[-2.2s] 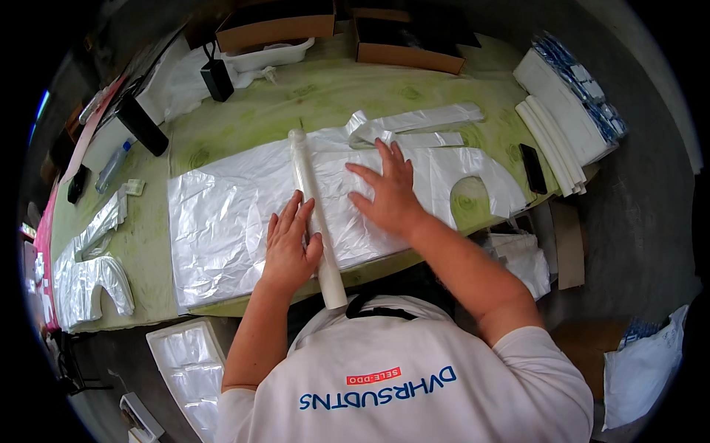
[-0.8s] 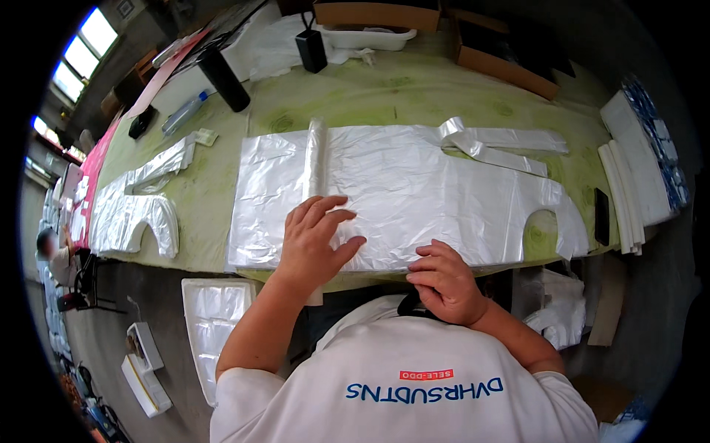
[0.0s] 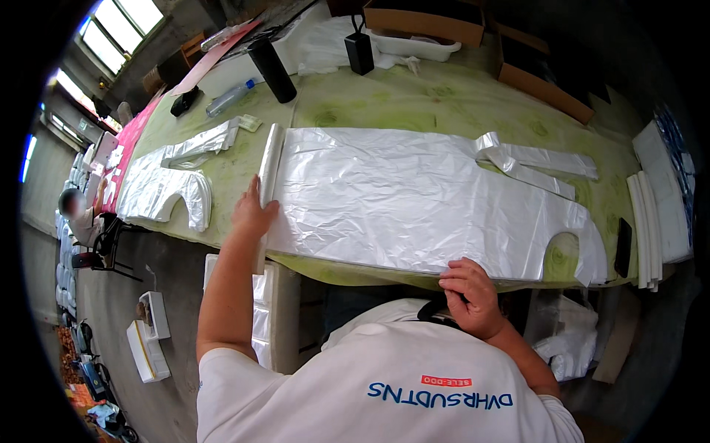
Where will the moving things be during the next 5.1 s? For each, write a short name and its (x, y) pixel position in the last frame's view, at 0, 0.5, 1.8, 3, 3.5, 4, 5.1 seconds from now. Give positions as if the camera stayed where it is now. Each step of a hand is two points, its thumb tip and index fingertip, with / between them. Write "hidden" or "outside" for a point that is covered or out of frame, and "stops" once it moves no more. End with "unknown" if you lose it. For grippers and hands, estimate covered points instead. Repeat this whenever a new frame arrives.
white rolling tube: (266, 193) (374, 194) (439, 228) (458, 221) (477, 172) stops
thin white plastic apron: (267, 183) (369, 180) (433, 216) (427, 238) (430, 231) (430, 223) (411, 222)
left hand: (275, 203)/(252, 173) (366, 196)/(353, 163) (393, 142)/(391, 148) (414, 279)/(447, 263) (415, 286)/(448, 276) (416, 252)/(398, 203) (406, 226)/(384, 176)
right hand: (449, 292)/(446, 286) (396, 293)/(396, 243) (462, 319)/(478, 265) (516, 251)/(522, 224) (454, 264)/(450, 234) (435, 241)/(440, 238) (435, 250)/(429, 227)

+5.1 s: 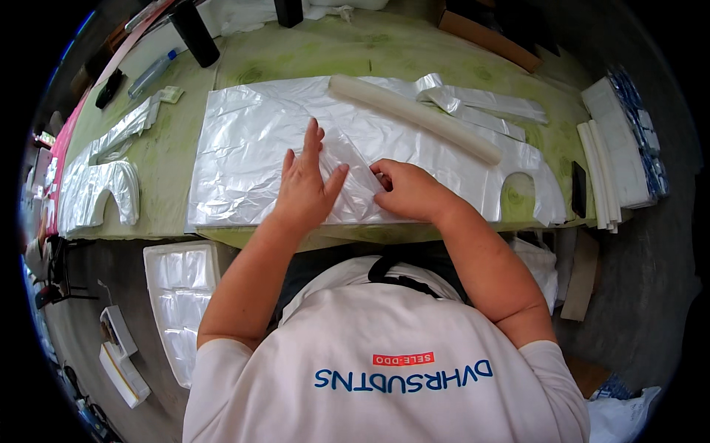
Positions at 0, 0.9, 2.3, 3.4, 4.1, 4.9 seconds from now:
thin white plastic apron: (351, 172) (348, 172) (366, 215) (368, 206) (368, 177) (385, 256)
left hand: (345, 176)/(316, 125) (332, 174)/(318, 125) (338, 225)/(357, 209) (352, 240)/(332, 193) (342, 191)/(318, 153) (373, 254)/(389, 220)
right hand: (381, 199)/(371, 176) (374, 189)/(374, 183) (394, 220)/(383, 203) (385, 202)/(382, 192) (374, 178)/(393, 128) (395, 270)/(388, 256)

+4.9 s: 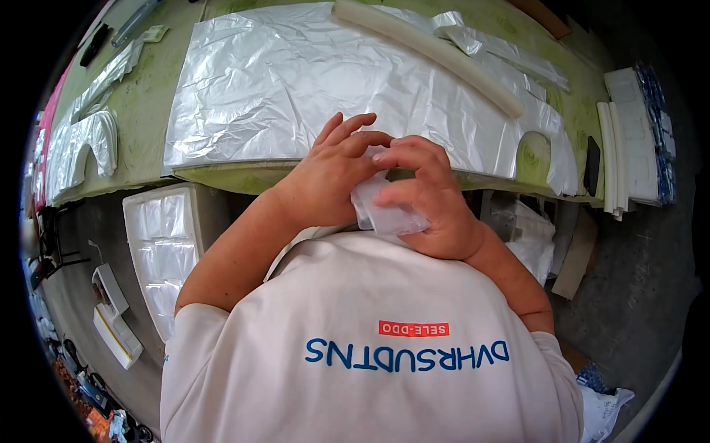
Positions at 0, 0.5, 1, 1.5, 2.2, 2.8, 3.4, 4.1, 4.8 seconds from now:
thin white plastic apron: (383, 202) (387, 188) (372, 177) (356, 145) (342, 99) (351, 100) (385, 153) (389, 126) (387, 123)
left hand: (369, 198)/(391, 161) (353, 181)/(374, 160) (379, 136)/(397, 113) (323, 155)/(355, 132) (331, 136)/(304, 74) (363, 145)/(366, 89) (352, 171)/(399, 152) (371, 132)/(366, 78) (404, 148)/(402, 95)
right hand: (393, 220)/(389, 202) (403, 204)/(405, 187) (398, 233)/(401, 222) (396, 199)/(393, 192) (363, 116)/(368, 100) (368, 112)/(377, 96) (419, 176)/(412, 151) (410, 139)/(418, 143) (414, 125)/(418, 105)

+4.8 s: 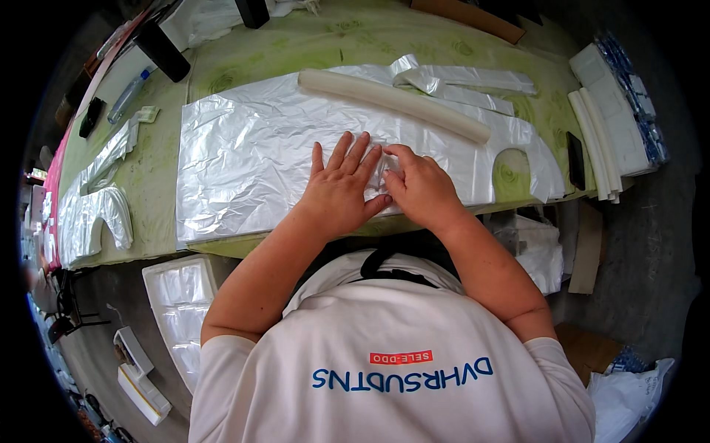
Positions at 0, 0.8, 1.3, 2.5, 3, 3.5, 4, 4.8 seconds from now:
white rolling tube: (396, 100) (396, 100) (396, 100) (396, 100) (396, 100) (387, 95) (403, 128) (384, 159)
thin white plastic apron: (368, 177) (358, 240) (357, 238) (179, 320) (190, 314) hidden hidden hidden
left hand: (386, 198)/(375, 149) (354, 229)/(363, 219) (335, 257)/(327, 245) (168, 327)/(166, 321) (174, 325)/(174, 315) (164, 287)/(163, 279) (379, 179)/(377, 141) (453, 188)/(453, 165)
right hand: (391, 175)/(392, 155) (384, 240)/(383, 208) (368, 248)/(368, 222) (353, 261)/(345, 248) (361, 253)/(354, 240) (461, 156)/(460, 126) (441, 205)/(444, 170) (410, 242)/(413, 210)

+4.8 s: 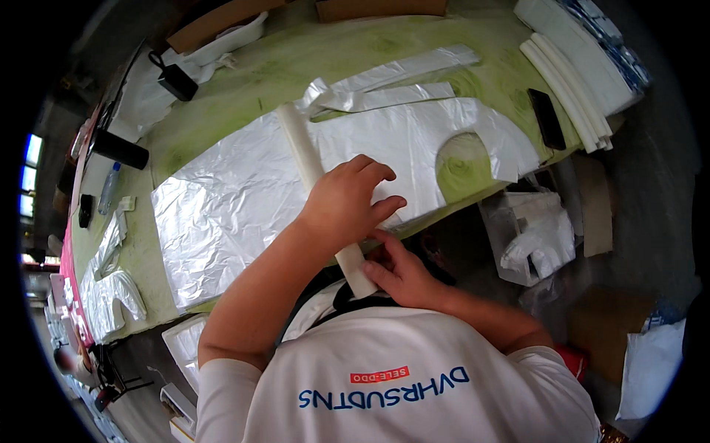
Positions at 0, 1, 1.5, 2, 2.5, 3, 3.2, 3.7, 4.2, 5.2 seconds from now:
white rolling tube: (322, 194) (313, 199) (313, 199) (313, 199) (313, 199) (313, 199) (313, 199) (308, 205) (296, 211) (268, 224)
thin white plastic apron: (338, 150) (376, 187) (390, 172) (374, 150) (296, 192) (266, 193) (260, 203) (268, 199) (252, 207) (277, 193)
left hand: (393, 204)/(386, 179) (410, 131)/(383, 117) (439, 112)/(413, 88) (333, 70)/(328, 66) (184, 223)/(172, 209) (309, 232)/(293, 195) (309, 250)/(287, 206) (291, 219)/(273, 177) (293, 211)/(290, 184) (267, 241)/(261, 204)
right hand: (364, 270)/(366, 235) (414, 148)/(409, 114) (426, 152)/(423, 137) (439, 140)/(436, 127) (435, 135)/(432, 128) (382, 212)/(373, 203) (352, 235)/(340, 227) (348, 248)/(335, 241) (322, 271)/(311, 263) (466, 64)/(471, 60)

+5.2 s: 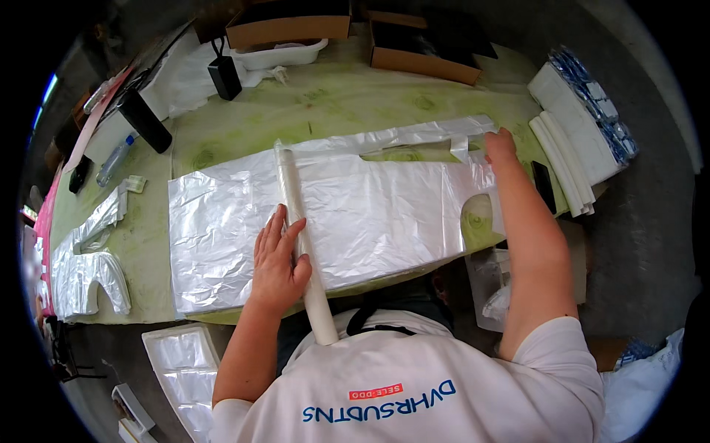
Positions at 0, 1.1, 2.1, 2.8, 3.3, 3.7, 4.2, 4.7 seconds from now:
white rolling tube: (302, 244) (303, 244) (167, 261) (285, 276) (286, 282) (297, 270) (351, 252) (369, 258)
thin white plastic apron: (311, 216) (270, 225) (165, 252) (279, 258) (280, 271) (291, 254) (338, 238) (355, 241)
left hand: (300, 259)/(301, 223) (322, 264)/(327, 237) (189, 285)/(161, 257) (305, 303)/(269, 264) (320, 333)/(276, 295) (319, 321)/(285, 290) (338, 258)/(336, 224) (302, 182)/(294, 180)
right hand: (486, 133)/(490, 130) (309, 286)/(289, 272) (347, 313)/(335, 311) (335, 301)/(324, 289) (305, 307)/(307, 313) (315, 301)/(309, 294) (382, 290)/(379, 267) (407, 299)/(398, 280)

